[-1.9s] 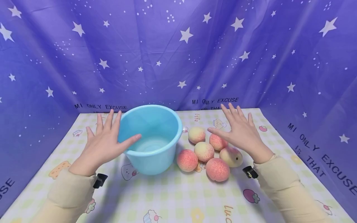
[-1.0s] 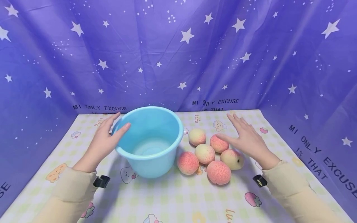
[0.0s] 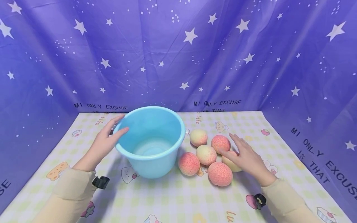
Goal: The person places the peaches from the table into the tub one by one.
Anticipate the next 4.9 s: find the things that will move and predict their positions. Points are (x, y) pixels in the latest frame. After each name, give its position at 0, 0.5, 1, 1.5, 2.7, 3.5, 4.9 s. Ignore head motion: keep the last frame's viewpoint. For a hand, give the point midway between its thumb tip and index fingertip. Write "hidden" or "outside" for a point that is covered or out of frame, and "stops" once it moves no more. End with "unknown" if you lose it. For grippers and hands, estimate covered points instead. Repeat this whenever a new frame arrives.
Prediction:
pale yellow peach with pink blush: (232, 162) (232, 162) (232, 161) (232, 161) (232, 161) (232, 155) (227, 139)
right hand: (231, 142) (232, 147) (232, 150) (233, 153) (232, 158) (232, 152) (227, 137)

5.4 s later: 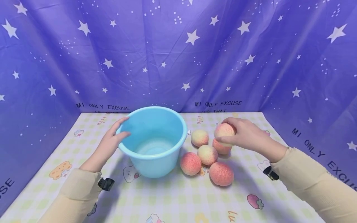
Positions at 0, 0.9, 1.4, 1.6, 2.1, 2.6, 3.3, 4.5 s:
pale yellow peach with pink blush: (225, 134) (218, 127) (215, 122) (211, 120) (201, 118) (194, 118) (179, 118) (163, 119)
right hand: (224, 133) (217, 127) (213, 123) (210, 121) (202, 119) (193, 120) (180, 120) (162, 122)

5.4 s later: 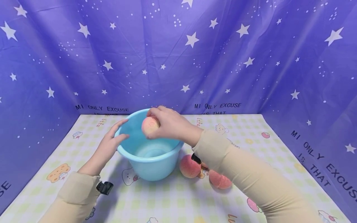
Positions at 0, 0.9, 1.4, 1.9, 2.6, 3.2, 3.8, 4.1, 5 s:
pale yellow peach with pink blush: (151, 126) (153, 139) (154, 153) stops
right hand: (151, 127) (151, 125) (158, 124) (166, 126) (180, 129) (190, 135) (198, 143) (203, 147) (212, 161)

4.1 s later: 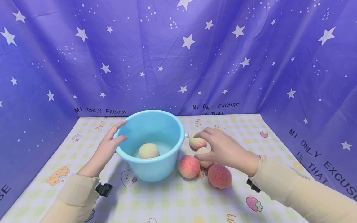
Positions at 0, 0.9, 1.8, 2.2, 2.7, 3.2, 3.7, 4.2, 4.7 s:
right hand: (201, 147) (210, 160) (216, 170) (217, 174) (216, 176) (216, 177) (217, 176) (217, 175) (218, 173)

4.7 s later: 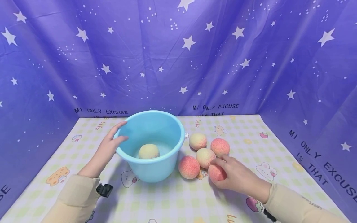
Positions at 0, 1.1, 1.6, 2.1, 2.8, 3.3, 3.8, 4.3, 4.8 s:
large pink-red peach: (218, 173) (217, 164) (215, 157) (212, 151) (205, 143) (200, 137) (195, 128) (184, 122) (175, 118)
right hand: (218, 174) (218, 165) (215, 159) (213, 152) (206, 144) (201, 138) (194, 128) (184, 123) (174, 119)

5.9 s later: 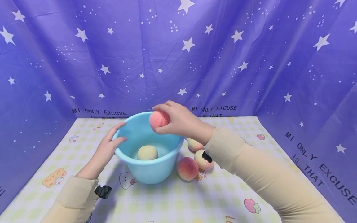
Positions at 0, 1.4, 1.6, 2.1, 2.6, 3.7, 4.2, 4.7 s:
large pink-red peach: (160, 121) (155, 128) (157, 158) stops
right hand: (158, 120) (153, 122) (155, 123) (161, 123) (167, 123) (182, 133) (186, 137) (190, 141)

